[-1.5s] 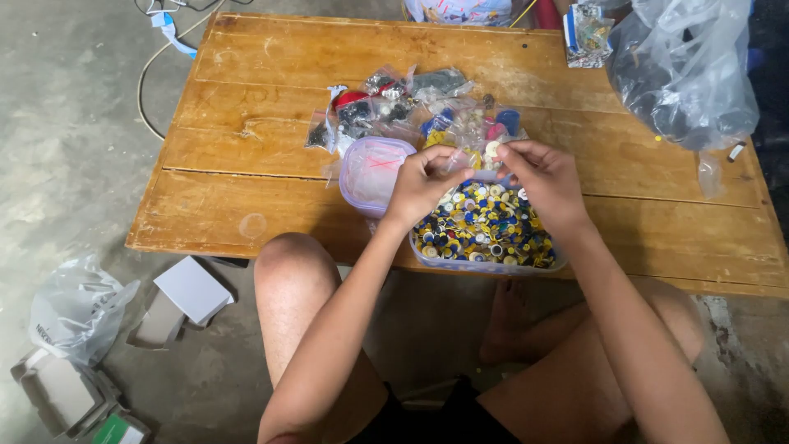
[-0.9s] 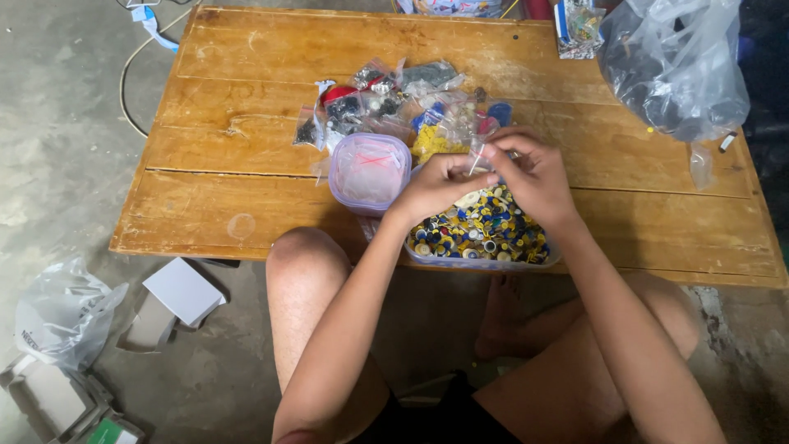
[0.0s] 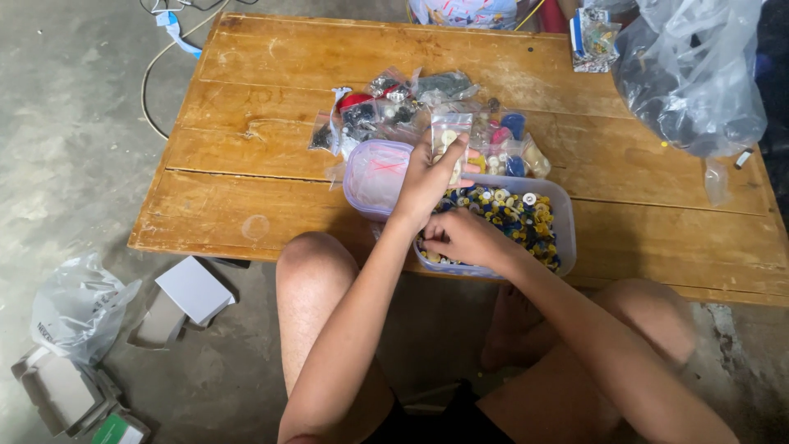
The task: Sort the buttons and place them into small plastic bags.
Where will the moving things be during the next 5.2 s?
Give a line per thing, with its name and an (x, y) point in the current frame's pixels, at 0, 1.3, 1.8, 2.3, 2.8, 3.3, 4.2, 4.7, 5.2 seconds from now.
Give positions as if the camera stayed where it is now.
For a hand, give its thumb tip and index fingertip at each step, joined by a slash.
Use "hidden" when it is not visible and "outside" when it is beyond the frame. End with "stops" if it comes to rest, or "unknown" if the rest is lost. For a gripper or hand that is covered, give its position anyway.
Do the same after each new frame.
small zip bag of cream buttons: (450, 148) (457, 147) (455, 152) (449, 156) (480, 172) (482, 166) (455, 168) (458, 170) (448, 165)
cream button: hidden hidden (433, 250) (445, 231) (513, 149) (506, 144) hidden hidden hidden
left hand: (467, 132)/(460, 134) (442, 126)/(460, 142) (452, 124)/(465, 140) (443, 123)/(458, 142) (487, 150)/(492, 152) (482, 143)/(495, 146) (467, 133)/(468, 137) (466, 134)/(472, 140) (440, 132)/(458, 133)
right hand: (423, 244)/(426, 240) (471, 195)/(466, 184) (438, 255)/(426, 250) (449, 230)/(439, 231) (519, 156)/(516, 147) (514, 148)/(503, 138) (475, 234)/(508, 200) (490, 224)/(497, 206) (486, 213)/(485, 203)

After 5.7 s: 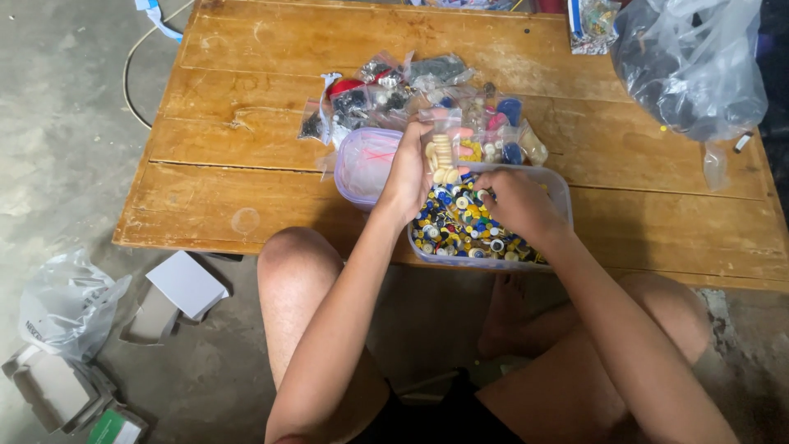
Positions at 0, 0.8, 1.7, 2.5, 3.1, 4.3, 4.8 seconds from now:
small zip bag of cream buttons: (441, 149) (449, 155) (471, 161) (479, 163) (486, 163) (462, 150) (456, 160)
left hand: (432, 125)/(444, 116) (444, 127)/(463, 113) (478, 138)/(486, 120) (483, 159)/(486, 113) (495, 159)/(493, 142) (468, 135)/(460, 129) (470, 133)/(475, 140)
right hand: (483, 194)/(480, 188) (491, 163)/(492, 154) (483, 162)/(490, 147) (494, 168)/(489, 138) (513, 161)/(492, 142) (501, 193)/(505, 192) (499, 194)/(505, 184)

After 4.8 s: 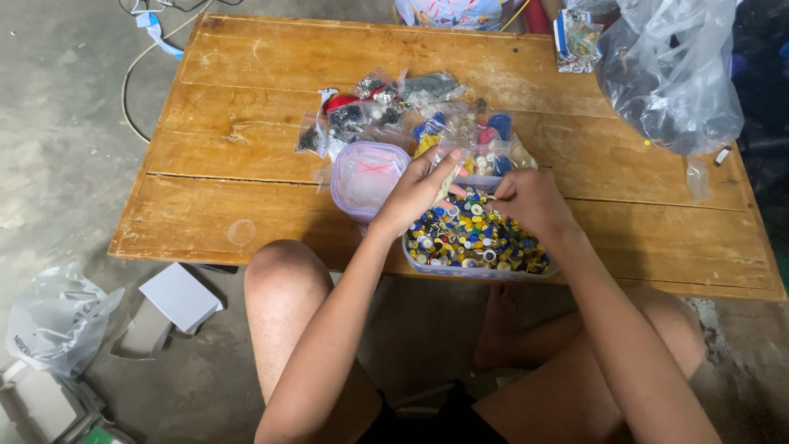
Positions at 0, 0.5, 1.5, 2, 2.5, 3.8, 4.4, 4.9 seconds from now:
small zip bag of cream buttons: (448, 175) (476, 179) (463, 170) (444, 176) (451, 171) (465, 193) (447, 172) (451, 172)
cream button: (492, 199) (503, 190) (473, 146) hidden hidden hidden hidden hidden
left hand: (460, 149)/(465, 156) (484, 156)/(491, 160) (479, 156)/(479, 131) (452, 136)/(456, 142) (443, 140)/(453, 129) (480, 165)/(487, 157) (450, 131)/(472, 145) (456, 146)/(459, 143)
right hand: (490, 207)/(496, 198) (500, 203)/(503, 187) (520, 188)/(511, 184) (473, 208)/(467, 211) (444, 219)/(442, 214) (486, 170)/(485, 164) (471, 216)/(474, 211) (476, 211)/(474, 206)

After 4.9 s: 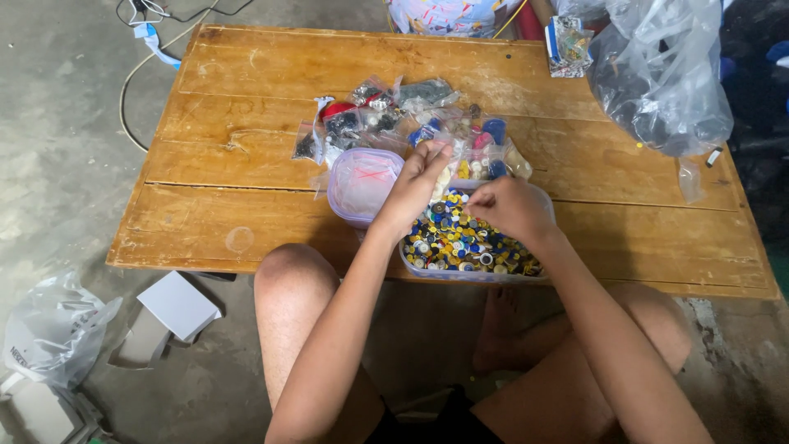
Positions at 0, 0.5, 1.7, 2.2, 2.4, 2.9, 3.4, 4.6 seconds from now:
small zip bag of cream buttons: (444, 173) (462, 192) (464, 184) (438, 167) (434, 167) (467, 186) stops
cream button: (467, 207) (473, 169) hidden hidden hidden hidden hidden hidden
left hand: (448, 147)/(452, 144) (482, 181)/(475, 162) (476, 172)/(468, 154) (436, 148)/(426, 141) (427, 142)/(431, 140) (462, 153)/(481, 159) (461, 152)/(479, 154) (475, 150)/(482, 151)
right hand: (469, 210)/(468, 206) (481, 162)/(480, 158) (478, 167)/(478, 139) (498, 211)/(505, 210) (496, 218)/(500, 215) (502, 153)/(508, 137) (486, 165)/(473, 147) (481, 163)/(484, 127)

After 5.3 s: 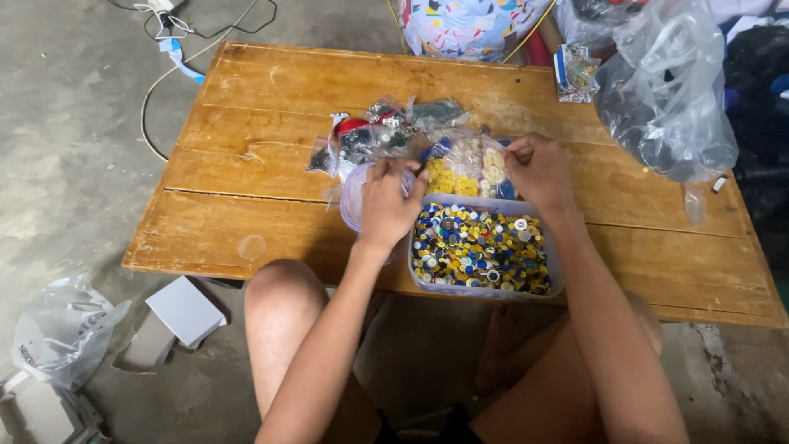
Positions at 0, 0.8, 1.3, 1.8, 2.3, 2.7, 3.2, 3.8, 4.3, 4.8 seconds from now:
small zip bag of cream buttons: (493, 165) (453, 182) (462, 175) stops
small clear zip bag: hidden hidden (398, 195) (449, 169) (460, 179) (467, 210) (478, 194) (458, 199) (449, 214) (444, 236)
left hand: (431, 176)/(421, 170) (405, 233)/(410, 213) (406, 199)/(410, 191) (428, 160)/(437, 149) (400, 137)/(447, 167) (471, 180)/(474, 174) (470, 173)/(473, 169) (451, 136)/(469, 167) (472, 202)/(476, 195) (470, 222)/(473, 232)
right hand: (508, 156)/(508, 153) (462, 169)/(462, 169) (463, 172)/(461, 170) (470, 148)/(467, 167) (487, 167)/(488, 161) (476, 187)/(468, 186) (483, 179)/(474, 175) (477, 177)/(475, 173) (476, 211)/(467, 197) (456, 240)/(440, 221)

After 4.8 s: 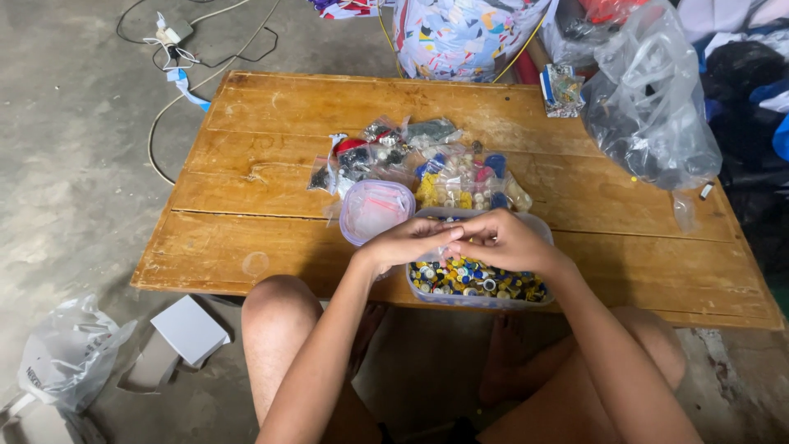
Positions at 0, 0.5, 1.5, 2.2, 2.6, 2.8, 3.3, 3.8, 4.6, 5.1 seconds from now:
small clear zip bag: (441, 244) (410, 303) (440, 308) (469, 237) (454, 205) (443, 204) (457, 213) (463, 218) (458, 211) (467, 213)
small yellow button: hidden hidden hidden hidden hidden (479, 244) (482, 229) (483, 220) hidden hidden
left hand: (465, 230)/(469, 241) (408, 270)/(424, 287) (441, 313)/(443, 298) (487, 223)/(482, 241) (475, 200)/(473, 200) (464, 191)/(455, 206) (475, 217)/(465, 195) (477, 229)/(473, 200) (471, 214)/(462, 202) (476, 222)/(468, 202)
right hand: (453, 248)/(437, 230) (450, 318)/(456, 287) (451, 314)/(450, 295) (459, 287)/(468, 275) (484, 251)/(483, 248) (479, 251)/(480, 244) (478, 239)/(477, 228) (486, 225)/(480, 216) (463, 244)/(469, 247) (491, 203)/(488, 200)

